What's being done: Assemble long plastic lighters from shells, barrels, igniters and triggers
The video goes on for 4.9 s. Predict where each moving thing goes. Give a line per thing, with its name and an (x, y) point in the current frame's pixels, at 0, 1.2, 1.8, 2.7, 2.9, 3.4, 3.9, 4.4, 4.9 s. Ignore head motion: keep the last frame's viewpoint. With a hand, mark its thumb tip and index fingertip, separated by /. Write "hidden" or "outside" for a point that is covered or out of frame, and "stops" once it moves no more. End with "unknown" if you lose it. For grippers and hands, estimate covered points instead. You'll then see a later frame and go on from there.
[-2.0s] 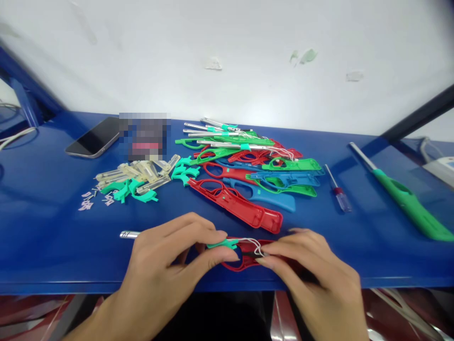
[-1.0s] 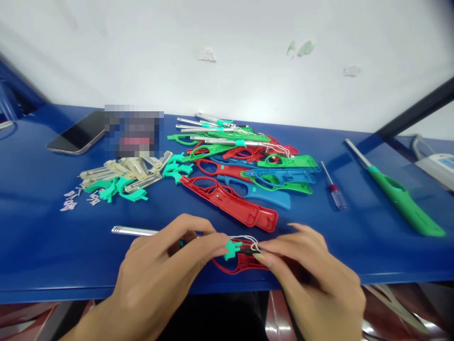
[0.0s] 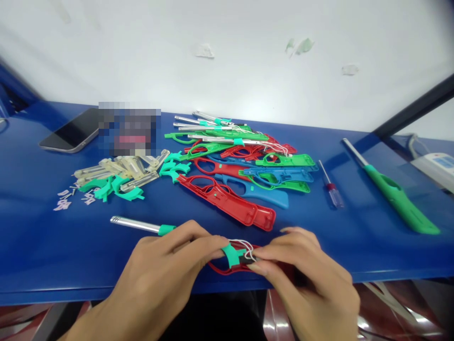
red lighter shell with metal barrel: (231, 268) (230, 248) (229, 245) (224, 239) (223, 239) (222, 238) (217, 236) stops
teal plastic trigger: (233, 256) (235, 267) (232, 261) (233, 252) stops
left hand: (205, 248)/(232, 247) (210, 250)/(224, 264) (192, 244)/(224, 253) (202, 241)/(215, 232) (194, 239)/(214, 239) (201, 236)/(214, 233) (186, 229)/(203, 236) (179, 229)/(203, 233) (174, 230)/(203, 235)
right hand: (253, 255)/(258, 265) (248, 271)/(261, 278) (247, 267)/(252, 274) (252, 259)/(255, 265) (250, 258)/(252, 263) stops

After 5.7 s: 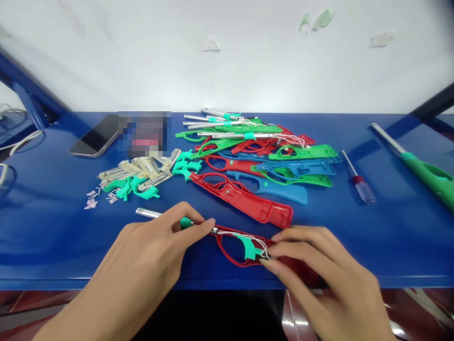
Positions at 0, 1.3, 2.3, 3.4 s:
red lighter shell with metal barrel: (231, 233) (246, 236) (247, 236) (234, 234)
left hand: (179, 229)/(216, 227) (236, 245)/(249, 245) (232, 244)/(246, 243) (213, 231)/(244, 221)
right hand: (269, 258)/(269, 256) (269, 256)/(270, 260) (271, 262)/(269, 263) (273, 257)/(271, 269)

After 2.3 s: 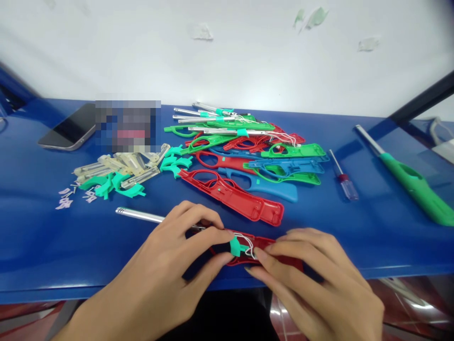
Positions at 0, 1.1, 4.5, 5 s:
red lighter shell with metal barrel: (237, 236) (225, 233) stops
left hand: (221, 244)/(237, 243) (202, 231)/(235, 220) unknown
right hand: (261, 261)/(259, 262) (263, 255)/(261, 267) (142, 176)/(142, 161) (193, 149)/(215, 164)

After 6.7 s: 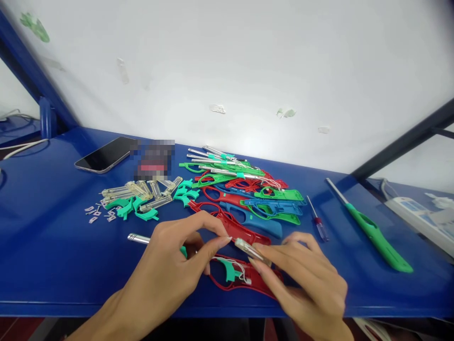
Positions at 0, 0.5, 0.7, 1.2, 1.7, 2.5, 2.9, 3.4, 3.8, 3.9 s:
clear plastic gas tank: (250, 250) (248, 254) (253, 252) (251, 256) (252, 252) (249, 261) (252, 270) (249, 276) stops
small white plastic lever: (231, 239) (232, 244) (235, 244) (237, 249) (235, 244) (237, 251) (238, 257) stops
left hand: (226, 236)/(227, 242) (219, 235)/(218, 252) (220, 237)/(216, 263) (221, 243)/(211, 278) (221, 241)/(210, 275) (210, 251)/(223, 279) (221, 258)/(218, 300) (224, 260)/(217, 306) (232, 266)/(217, 305) (232, 267)/(220, 302)
right hand: (261, 253)/(256, 254) (260, 257)/(255, 255) (262, 256)/(257, 254) (262, 260)/(256, 256) (260, 258)/(256, 254) (259, 271)/(248, 257) (260, 280)/(245, 266) (258, 291)/(236, 266) (255, 286)/(235, 265) (255, 289)/(238, 269)

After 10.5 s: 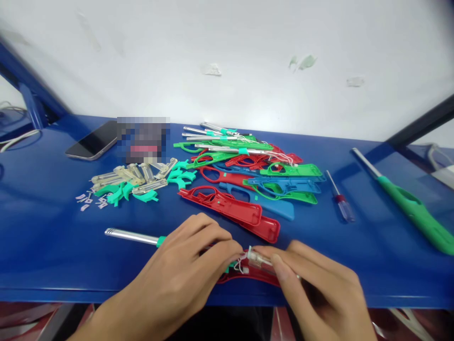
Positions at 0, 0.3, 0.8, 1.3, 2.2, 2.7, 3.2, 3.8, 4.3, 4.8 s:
red lighter shell with metal barrel: (237, 266) (236, 267) (236, 269) (236, 266) (238, 268) (238, 269) (240, 268) (240, 269) (245, 265) (251, 267)
left hand: (228, 252)/(242, 257) (230, 256)/(242, 260) (234, 256)/(242, 263) (234, 249)/(243, 250) (234, 252)/(243, 261) (234, 256)/(242, 263) (234, 254)/(244, 261) (234, 256)/(244, 263) (220, 259)/(247, 263) (225, 266)/(252, 278)
right hand: (269, 262)/(251, 258) (270, 261)/(252, 257) (269, 263)/(250, 256) (271, 256)/(253, 257) (272, 257)/(254, 262) (271, 259)/(254, 266) (271, 260)/(253, 261) (271, 262)/(252, 259) (278, 252)/(267, 258) (277, 247)/(266, 260)

